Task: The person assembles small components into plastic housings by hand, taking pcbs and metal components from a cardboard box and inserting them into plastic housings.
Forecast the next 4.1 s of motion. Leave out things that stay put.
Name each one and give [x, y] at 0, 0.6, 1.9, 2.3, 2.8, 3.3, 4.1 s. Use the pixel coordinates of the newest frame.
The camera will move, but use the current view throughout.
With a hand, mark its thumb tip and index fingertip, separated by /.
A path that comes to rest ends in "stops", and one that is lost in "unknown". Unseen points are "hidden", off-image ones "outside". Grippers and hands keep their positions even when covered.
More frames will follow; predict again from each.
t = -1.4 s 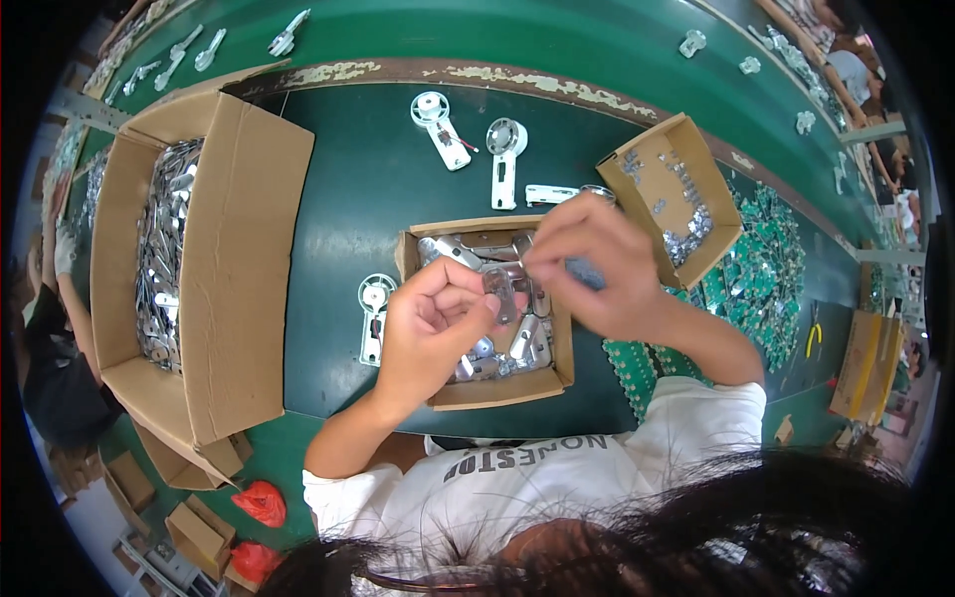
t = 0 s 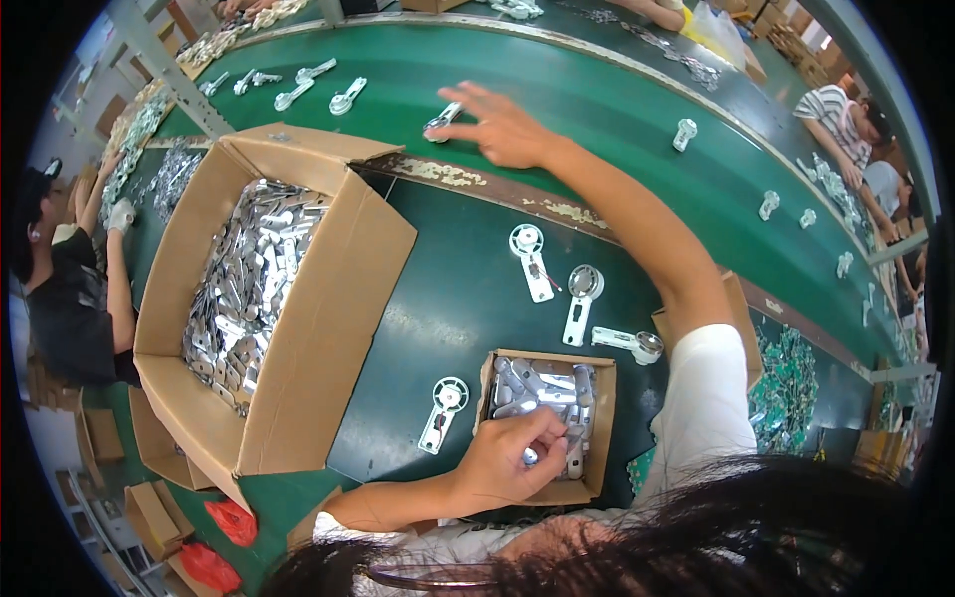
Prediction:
white plastic fan housing: [443, 118] [610, 382] [593, 394] [590, 401] [590, 403] [590, 407] hidden
silver oblong cover plate: [533, 452] [568, 419] hidden hidden hidden hidden hidden
left hand: [569, 444]/[563, 436] [563, 420]/[570, 407] [564, 410]/[577, 397] [571, 422]/[577, 400] [573, 423]/[578, 399] [573, 435]/[578, 382] [548, 462]/[551, 450]
right hand: [492, 128]/[455, 115] [597, 337]/[584, 319] [586, 367]/[581, 340] [576, 379]/[579, 350] [577, 379]/[576, 352] [578, 372]/[573, 348] [614, 417]/[612, 401]

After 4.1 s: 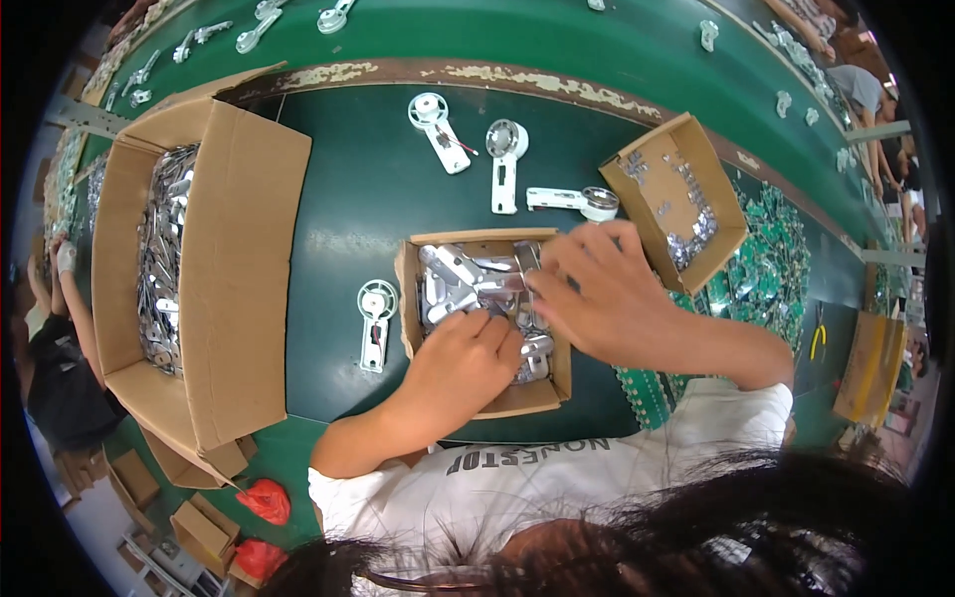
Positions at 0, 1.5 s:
left hand: [504, 361]/[503, 346] [463, 276]/[467, 264]
right hand: [562, 294]/[554, 274] [523, 365]/[519, 358]

